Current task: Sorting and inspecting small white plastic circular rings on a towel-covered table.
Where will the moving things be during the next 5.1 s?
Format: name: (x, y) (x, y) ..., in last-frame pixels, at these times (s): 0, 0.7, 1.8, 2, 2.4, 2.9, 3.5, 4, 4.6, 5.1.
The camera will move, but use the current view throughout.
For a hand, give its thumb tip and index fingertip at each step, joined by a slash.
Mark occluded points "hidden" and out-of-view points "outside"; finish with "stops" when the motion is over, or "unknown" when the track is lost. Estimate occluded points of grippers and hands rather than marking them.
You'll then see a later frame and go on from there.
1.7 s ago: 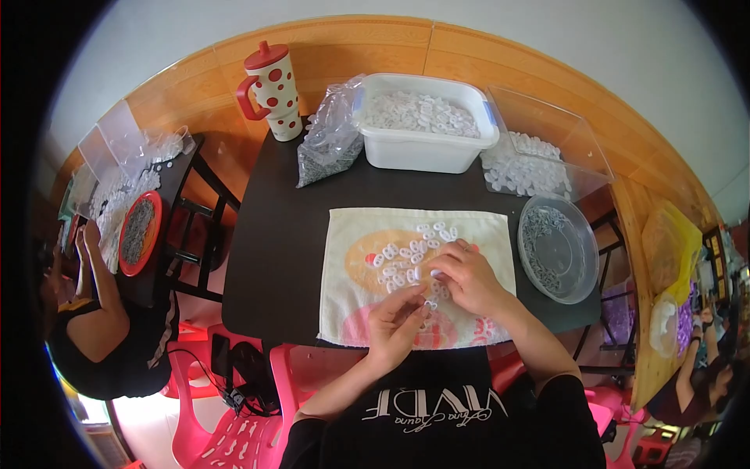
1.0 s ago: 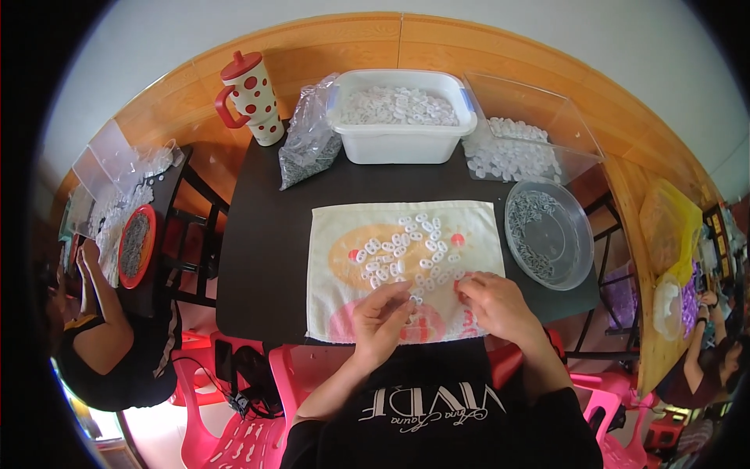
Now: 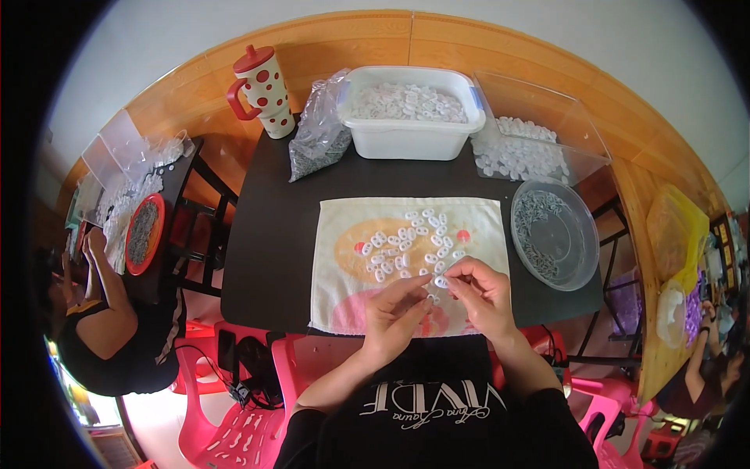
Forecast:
white plastic oval base piece: (434, 299) (428, 296) hidden hidden hidden (513, 175) hidden hidden hidden hidden
white plastic oval cap piece: (441, 281) (430, 291) hidden hidden hidden (513, 175) hidden hidden hidden hidden
left hand: (427, 304)/(428, 278) (422, 302)/(426, 281) (412, 313)/(422, 304) (413, 314)/(421, 310) (413, 319)/(421, 311) (424, 315)/(428, 305) (425, 320)/(431, 310) (407, 310)/(412, 301) (414, 308)/(420, 301) (414, 306)/(420, 297)
right hand: (449, 282)/(447, 278) (438, 298)/(435, 291) (438, 322)/(432, 313) (440, 330)/(436, 321) (441, 327)/(441, 320) (526, 189)/(525, 189) (406, 251)/(395, 247) (416, 313)/(414, 310) (560, 247)/(558, 238) (550, 254)/(543, 245)

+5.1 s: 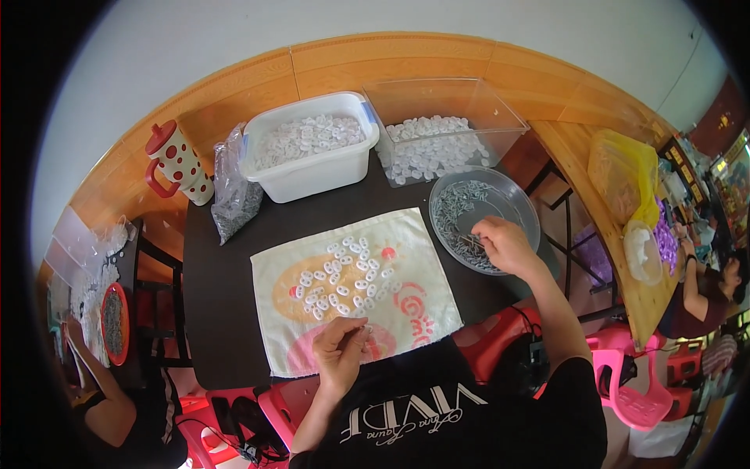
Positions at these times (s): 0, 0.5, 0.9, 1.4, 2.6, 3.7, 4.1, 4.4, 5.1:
right hand: (488, 241)/(477, 234) (484, 233)/(482, 231) (433, 294)/(431, 293) (375, 312)/(377, 314) (372, 315)/(363, 307) (462, 260)/(458, 252) (408, 289)/(399, 282) (413, 291)/(403, 284) (382, 303)/(375, 300)

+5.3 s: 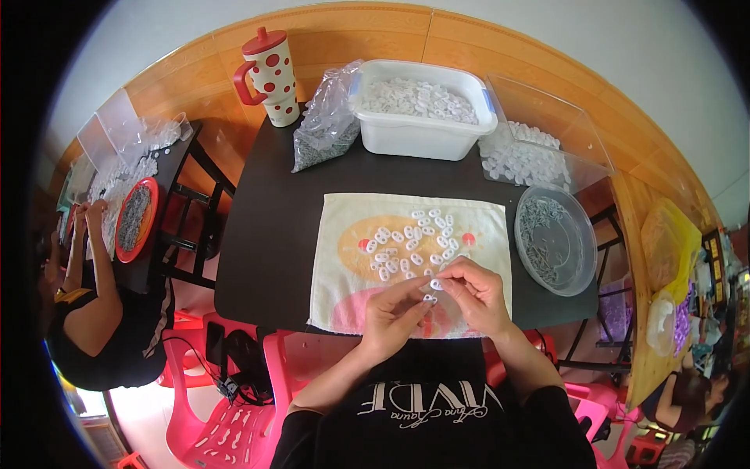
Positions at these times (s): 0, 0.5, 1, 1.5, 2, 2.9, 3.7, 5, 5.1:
left hand: (426, 306)/(429, 279) (426, 306)/(429, 279) (426, 307)/(429, 284) (414, 306)/(422, 299) (403, 315)/(419, 305) (408, 313)/(414, 308) (416, 316)/(423, 309) (411, 314)/(417, 307) (395, 297)/(394, 284)
right hand: (443, 286)/(438, 279) (440, 287)/(437, 282) (439, 297)/(437, 293) (435, 315)/(430, 304) (431, 328)/(429, 316) (428, 323)/(428, 314) (508, 200)/(506, 198) (412, 267)/(398, 257) (413, 287)/(404, 278)

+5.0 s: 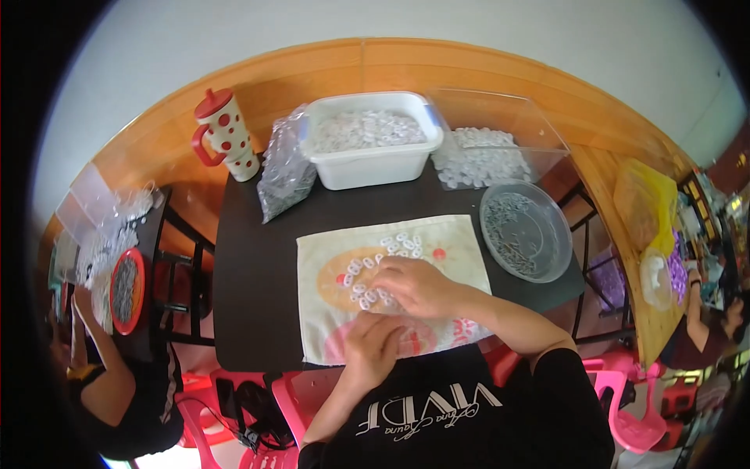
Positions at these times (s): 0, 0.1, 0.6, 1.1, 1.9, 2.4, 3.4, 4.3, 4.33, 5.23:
white plastic oval base piece: hidden hidden (407, 321) (415, 312) (421, 313) (421, 314) (417, 312) (421, 315) (421, 315) hidden
left hand: (401, 333)/(404, 326) (382, 320)/(378, 309) (398, 316)/(402, 313) (408, 318)/(412, 307) (417, 320)/(409, 288) (420, 321)/(413, 292) (412, 318)/(412, 307) (417, 322)/(415, 295) (417, 322)/(415, 295) (414, 323)/(419, 305)
right hand: (392, 290)/(377, 283) (396, 308)/(385, 302) (495, 242)/(496, 239) (512, 239)/(509, 232) (427, 306)/(424, 306) (426, 309)/(423, 306) (451, 302)/(444, 296) (429, 299)/(428, 298) (429, 300)/(427, 298) (431, 315)/(426, 309)

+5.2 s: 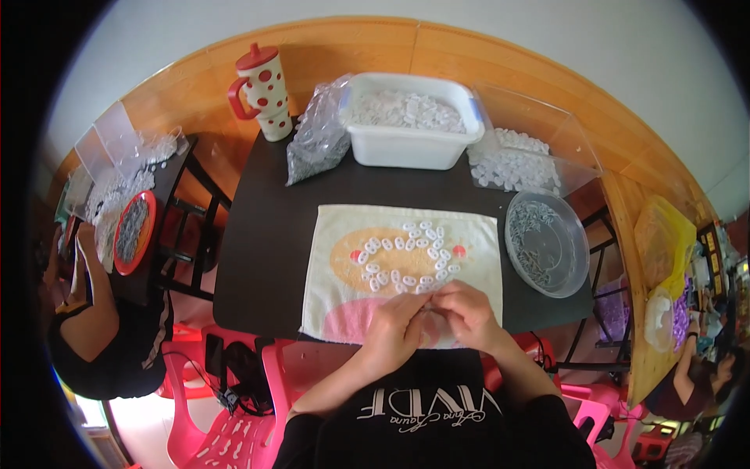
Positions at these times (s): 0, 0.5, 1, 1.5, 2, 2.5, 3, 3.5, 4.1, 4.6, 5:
white plastic oval base piece: hidden hidden hidden hidden hidden hidden hidden (382, 298) (427, 306) stops
left hand: (420, 314)/(429, 297) (406, 321)/(415, 316) (404, 326)/(410, 324) (415, 323)/(419, 316) (419, 327)/(426, 320) (419, 339)/(427, 332) (381, 327)/(385, 319) (381, 304)/(379, 295) (419, 309)/(423, 302) (420, 308)/(424, 294) (423, 309)/(425, 290)
right hand: (439, 308)/(435, 301) (432, 330)/(432, 325) (432, 334)/(435, 330) (541, 170)/(542, 170) (421, 256)/(414, 251) (421, 283)/(411, 276) (377, 283)/(367, 278) (392, 299)/(390, 295) (557, 262)/(555, 255) (516, 267)/(515, 264) (440, 299)/(438, 295)

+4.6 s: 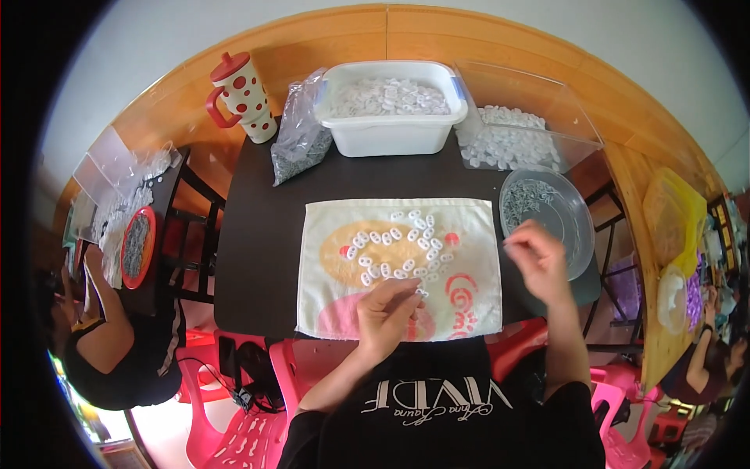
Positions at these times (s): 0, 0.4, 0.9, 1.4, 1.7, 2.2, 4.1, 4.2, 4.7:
right hand: (512, 250)/(510, 247) (430, 288)/(427, 285) (430, 291)/(432, 290) (425, 289)/(429, 290) (434, 284)/(423, 272) (422, 287)/(410, 280) (430, 279)/(423, 273) (428, 280)/(422, 274) (424, 288)/(419, 281)

